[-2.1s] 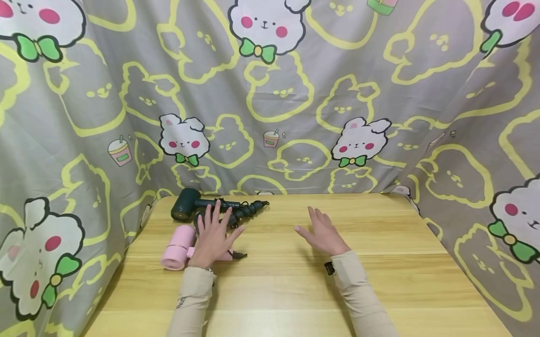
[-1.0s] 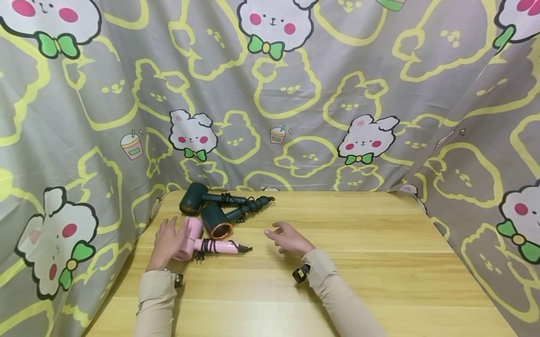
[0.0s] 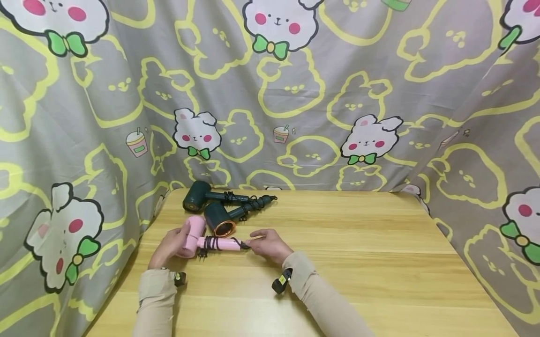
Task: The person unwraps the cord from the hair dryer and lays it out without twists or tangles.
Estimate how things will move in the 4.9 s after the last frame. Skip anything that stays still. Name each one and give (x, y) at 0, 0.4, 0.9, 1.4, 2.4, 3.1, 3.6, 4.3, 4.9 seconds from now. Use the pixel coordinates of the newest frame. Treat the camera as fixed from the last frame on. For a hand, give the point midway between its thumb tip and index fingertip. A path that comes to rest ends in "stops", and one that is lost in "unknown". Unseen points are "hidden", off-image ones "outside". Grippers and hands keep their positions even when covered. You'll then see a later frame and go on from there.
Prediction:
pink hair dryer with black cord: (200, 242) (201, 240) (203, 242) (205, 238) (228, 224) (248, 214) (259, 212) (267, 209) (265, 211)
left hand: (184, 227) (185, 229) (186, 230) (188, 227) (210, 213) (230, 203) (239, 202) (245, 199) (257, 207)
right hand: (247, 242) (246, 245) (245, 247) (247, 240) (268, 222) (287, 212) (296, 212) (303, 210) (302, 211)

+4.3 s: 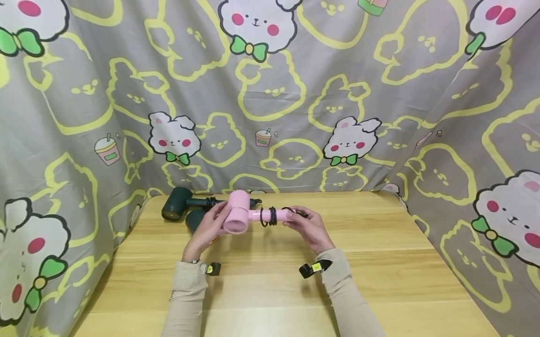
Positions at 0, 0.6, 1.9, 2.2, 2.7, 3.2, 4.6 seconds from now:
pink hair dryer with black cord: (250, 215) (248, 218) (246, 223) (245, 223) (248, 226) (251, 228) (253, 232)
left hand: (228, 205) (240, 213) (244, 225) (244, 225) (246, 226) (250, 228) (250, 232)
right hand: (288, 214) (286, 214) (285, 219) (295, 210) (279, 232) (275, 231) (294, 216)

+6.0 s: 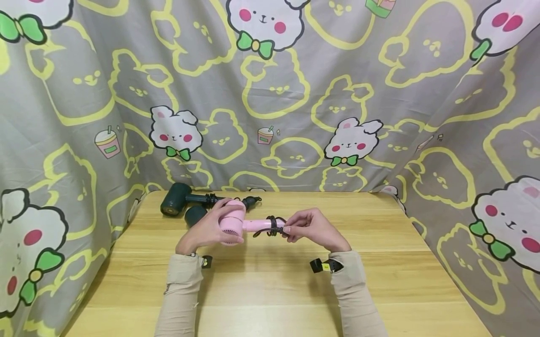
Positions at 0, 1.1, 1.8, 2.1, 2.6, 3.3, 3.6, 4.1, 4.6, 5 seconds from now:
right hand: (284, 231) (285, 247) (288, 242) (292, 238) (300, 227) (304, 212) (304, 208) (302, 205) (298, 212) (293, 227)

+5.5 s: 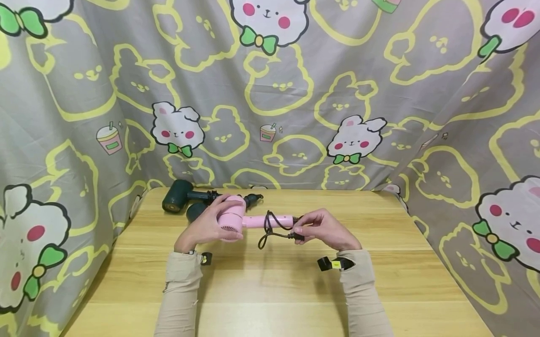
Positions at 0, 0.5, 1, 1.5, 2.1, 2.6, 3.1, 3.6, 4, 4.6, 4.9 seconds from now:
right hand: (295, 233) (296, 245) (295, 245) (295, 237) (301, 224) (304, 210) (306, 203) (307, 202) (305, 207) (298, 231) (292, 240)

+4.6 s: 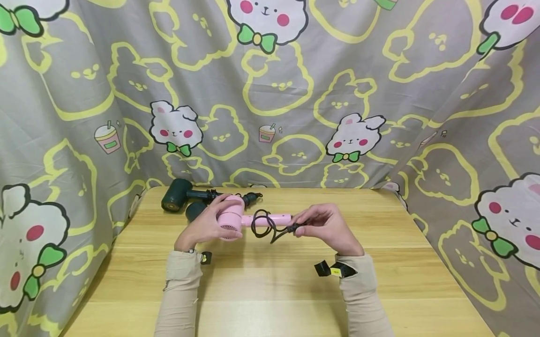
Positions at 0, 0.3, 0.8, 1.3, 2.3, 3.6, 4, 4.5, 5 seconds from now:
right hand: (297, 230) (291, 238) (295, 254) (294, 251) (303, 228) (310, 202) (307, 199) (300, 204) (296, 219)

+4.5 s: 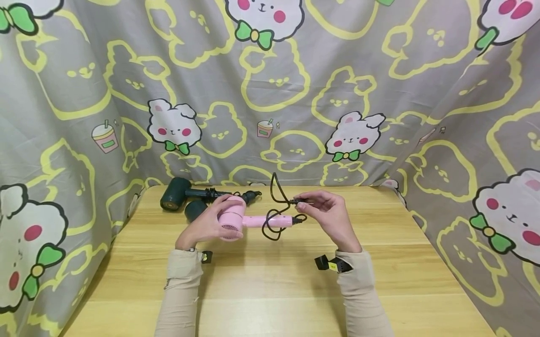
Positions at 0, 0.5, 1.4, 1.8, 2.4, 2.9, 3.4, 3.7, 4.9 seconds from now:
right hand: (299, 202) (295, 217) (295, 231) (301, 230) (310, 226) (309, 218) (304, 209) (304, 204) (320, 200)

